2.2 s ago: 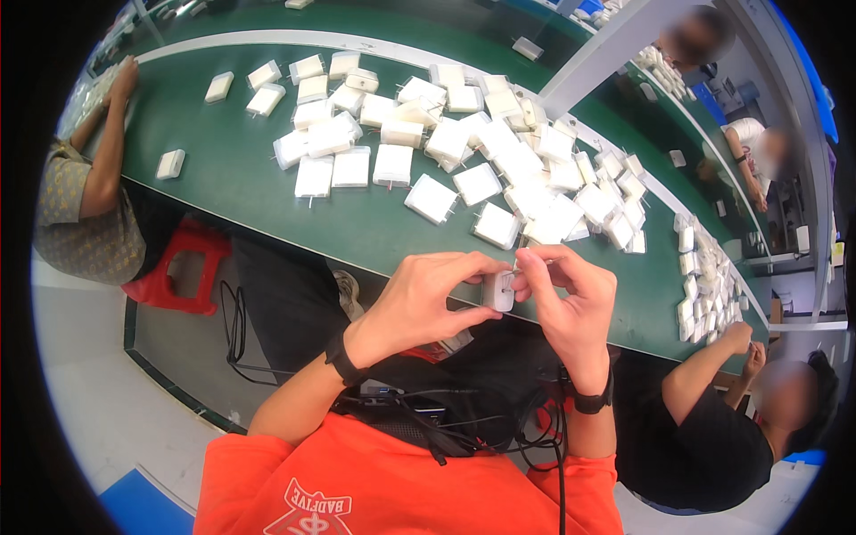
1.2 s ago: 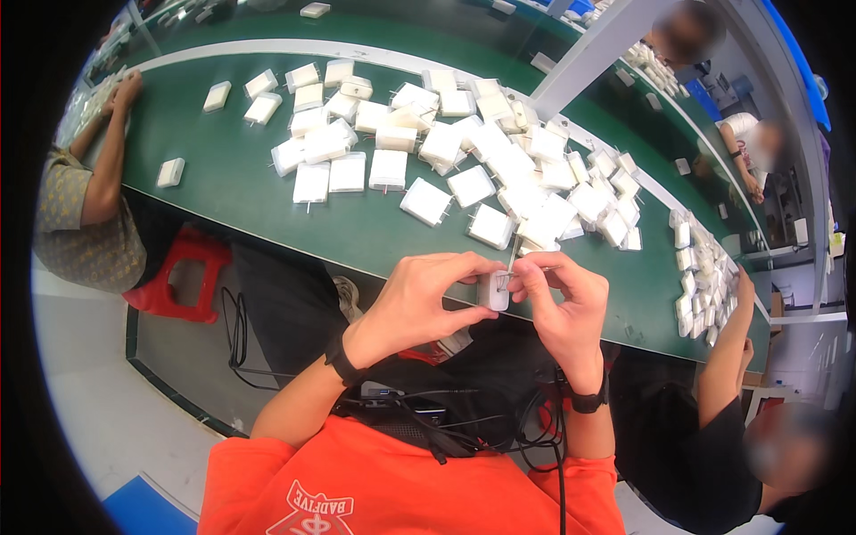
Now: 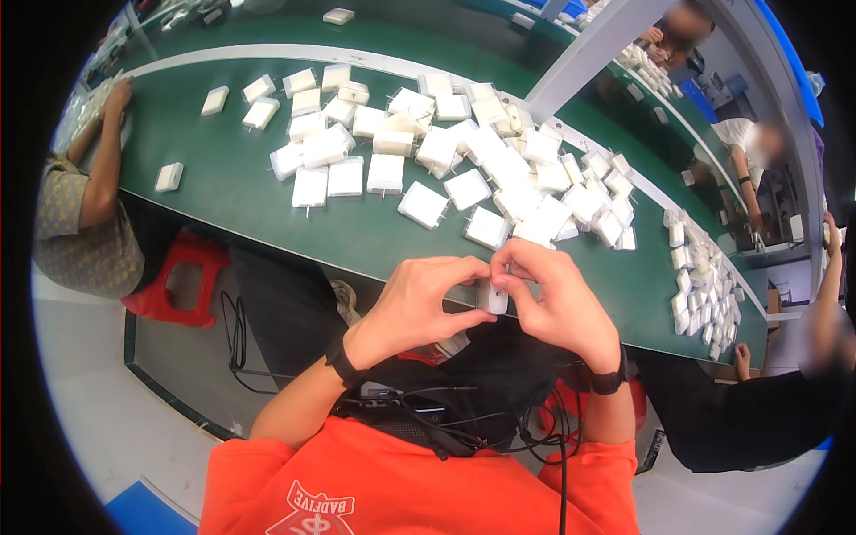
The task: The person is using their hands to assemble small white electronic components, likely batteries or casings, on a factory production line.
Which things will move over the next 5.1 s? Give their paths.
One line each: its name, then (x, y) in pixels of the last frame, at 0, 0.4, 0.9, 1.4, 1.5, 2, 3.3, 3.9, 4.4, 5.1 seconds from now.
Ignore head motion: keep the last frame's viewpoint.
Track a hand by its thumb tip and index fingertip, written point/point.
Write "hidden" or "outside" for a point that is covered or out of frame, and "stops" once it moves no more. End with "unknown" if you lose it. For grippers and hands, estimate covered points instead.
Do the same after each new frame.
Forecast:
white charger block: (494, 296) (494, 295) (495, 296) (494, 294) (494, 295) (494, 294) (493, 298) (496, 295) (493, 297) (534, 22)
thin metal pick tool: hidden hidden hidden (520, 273) (519, 274) (519, 273) (519, 277) (512, 248) (562, 266) (569, 291)
left hand: (483, 314)/(487, 274) (486, 313)/(496, 269) (485, 316)/(502, 273) (486, 316)/(501, 269) (487, 317)/(503, 269) (484, 316)/(501, 268) (485, 316)/(504, 273) (483, 314)/(493, 269) (483, 317)/(501, 275) (436, 76)/(425, 55)
right hand: (503, 282)/(503, 274) (513, 257)/(512, 255) (533, 259)/(523, 255) (527, 264)/(522, 263) (526, 264)/(521, 263) (526, 265)/(520, 262) (521, 274)/(523, 270) (500, 240)/(505, 248) (569, 250)/(559, 260) (585, 278)/(571, 287)

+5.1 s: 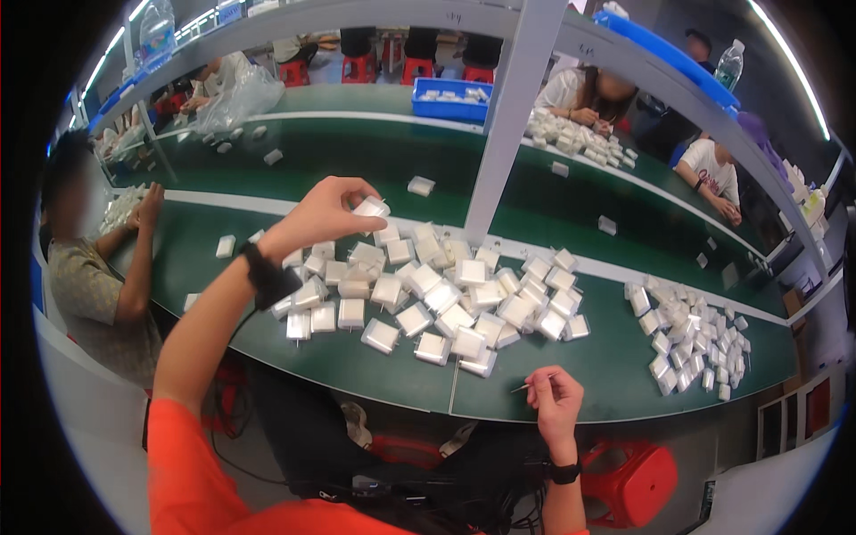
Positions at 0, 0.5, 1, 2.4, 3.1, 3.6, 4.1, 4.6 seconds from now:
white charger block: (372, 210) (540, 193) stops
white charger block: (421, 186) (421, 186) (438, 199) (380, 351) (381, 346) stops
white charger block: (607, 225) (607, 225) (607, 225) (645, 242) (591, 239) hidden hidden hidden
white charger block: (273, 156) (273, 156) (273, 156) (273, 156) (273, 156) (273, 156) (273, 156) (349, 160)
left hand: (378, 230)/(371, 211) (400, 160)/(392, 153) (433, 209)/(448, 195) (343, 378)/(374, 368) (348, 380)/(375, 363) (307, 333)/(318, 321) (332, 174)/(322, 155) (350, 169)/(346, 156)
right hand: (538, 371)/(529, 382) (535, 369)/(528, 377) (530, 374)/(523, 379) (638, 246)/(653, 230) (587, 241)/(599, 244) (590, 328)/(598, 333) (568, 367)/(581, 377) (564, 366)/(582, 380)

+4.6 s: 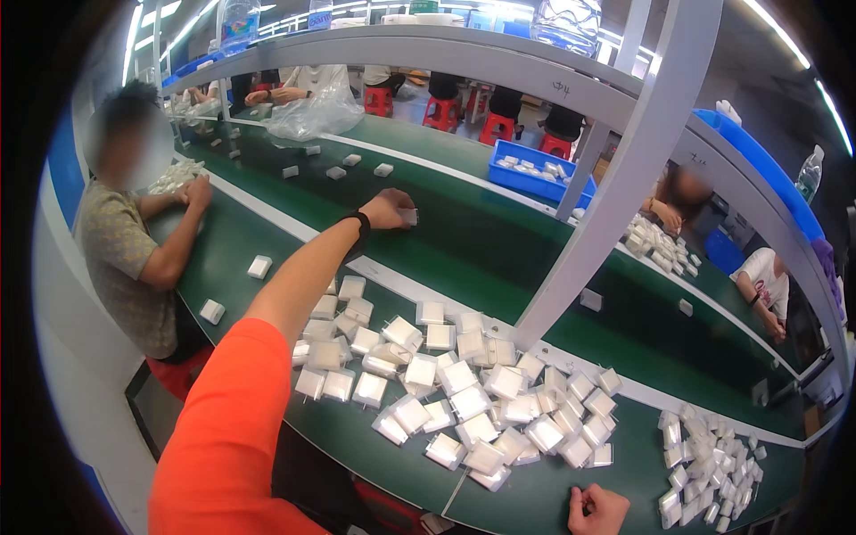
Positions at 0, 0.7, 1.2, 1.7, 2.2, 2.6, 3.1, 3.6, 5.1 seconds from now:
white charger block: (408, 215) (326, 334) stops
white charger block: (213, 312) hidden hidden (248, 318) (255, 293) (246, 290) (232, 298) stops
white charger block: (290, 277) (290, 277) (290, 277) (290, 277) (290, 277) (290, 277) (302, 282) (325, 280) (318, 282)
white charger block: (287, 301) (287, 301) (287, 301) (287, 301) (287, 301) (287, 301) (296, 308) (319, 308) (309, 309)
left hand: (407, 222)/(407, 207) (294, 323)/(300, 300) (253, 322)/(234, 275) (257, 329)/(253, 285) (270, 298)/(266, 264) (262, 290)/(253, 259) (309, 318)/(307, 280) (327, 312)/(334, 282) (168, 453)/(168, 457)
right hand: (575, 489)/(588, 505) (581, 483)/(590, 497) (586, 482)/(596, 499) (587, 482)/(595, 498) (586, 487)/(593, 503) (590, 490)/(598, 506) (585, 478)/(594, 492) (581, 476)/(589, 489) outside

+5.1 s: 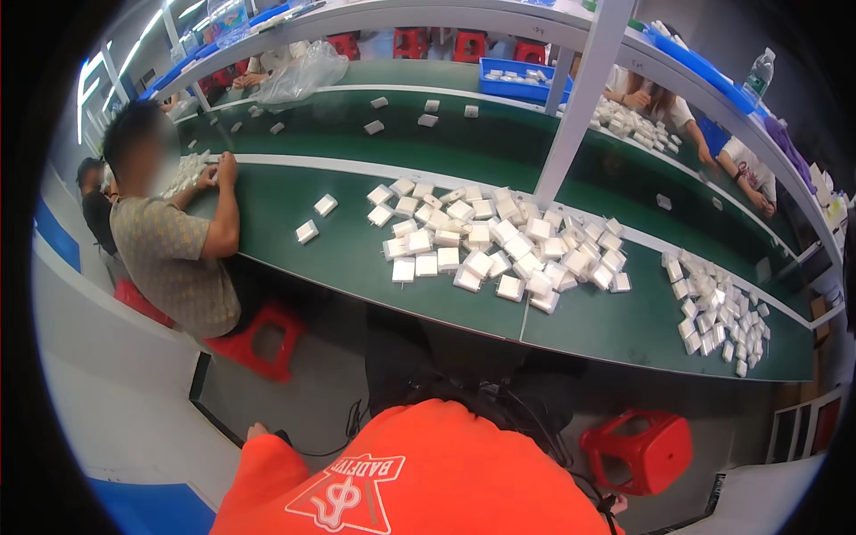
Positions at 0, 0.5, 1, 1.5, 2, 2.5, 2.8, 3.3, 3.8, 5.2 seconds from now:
white charger block: (477, 263) (477, 263) (477, 263) (477, 263) (479, 271) (467, 308) (484, 331) (491, 328) (499, 323) (496, 322)
left hand: (254, 418)/(254, 421) (257, 416)/(255, 420) (280, 410)/(273, 413) (378, 285)/(360, 295) (462, 289)/(467, 257) (462, 332)/(445, 303) (484, 356)/(477, 330) (484, 351)/(490, 323) (494, 341)/(501, 309) (500, 340)/(488, 319)
right hand: (624, 490)/(617, 495) (589, 481)/(592, 483) (596, 486)/(584, 495) (667, 428)/(662, 442) (628, 369)/(637, 390) (549, 331)/(571, 349) (485, 337)/(498, 341) (498, 337)/(503, 330) (515, 334)/(520, 322) (505, 326)/(508, 319)

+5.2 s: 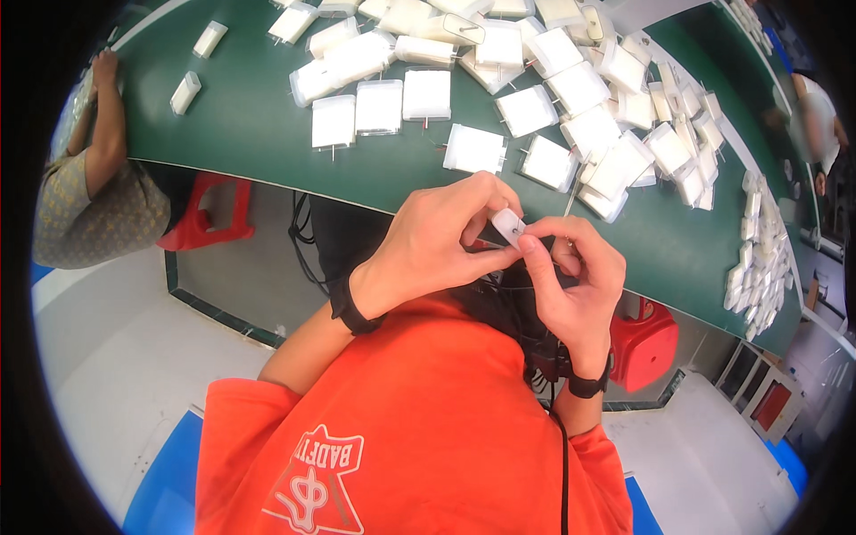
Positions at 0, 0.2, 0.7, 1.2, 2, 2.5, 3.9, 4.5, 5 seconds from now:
left hand: (511, 248)/(496, 216) (511, 247)/(494, 213) (515, 249)/(499, 213) (516, 229)/(486, 216) (509, 265)/(533, 215) (508, 276)/(529, 216) (514, 244)/(531, 192) (495, 245)/(533, 195) (494, 248)/(537, 199)
right hand: (525, 238)/(533, 228) (528, 232)/(535, 222) (530, 222)/(534, 214) (518, 232)/(523, 221) (527, 221)/(548, 219) (589, 218)/(571, 213) (544, 201)/(542, 188) (574, 217)/(580, 198) (606, 220)/(600, 211)

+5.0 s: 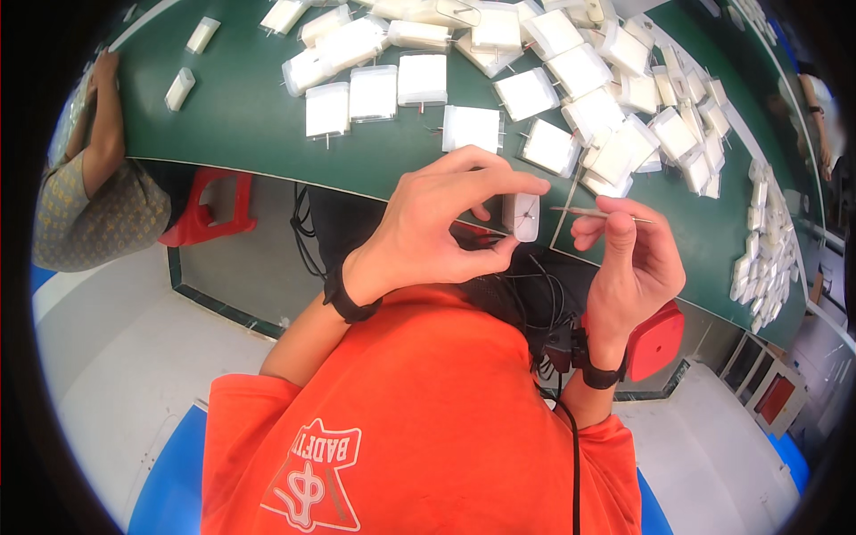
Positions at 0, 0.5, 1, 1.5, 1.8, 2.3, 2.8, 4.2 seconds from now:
thin metal pick tool: (599, 214) (592, 213) (586, 209) (567, 184) (579, 192) hidden hidden hidden
right hand: (609, 207)/(602, 197) (581, 207)/(592, 197) (574, 201)/(586, 191) (544, 171)/(560, 175) (582, 165)/(586, 180) (512, 227)/(519, 204) (538, 196)/(557, 176) (556, 183)/(566, 181)

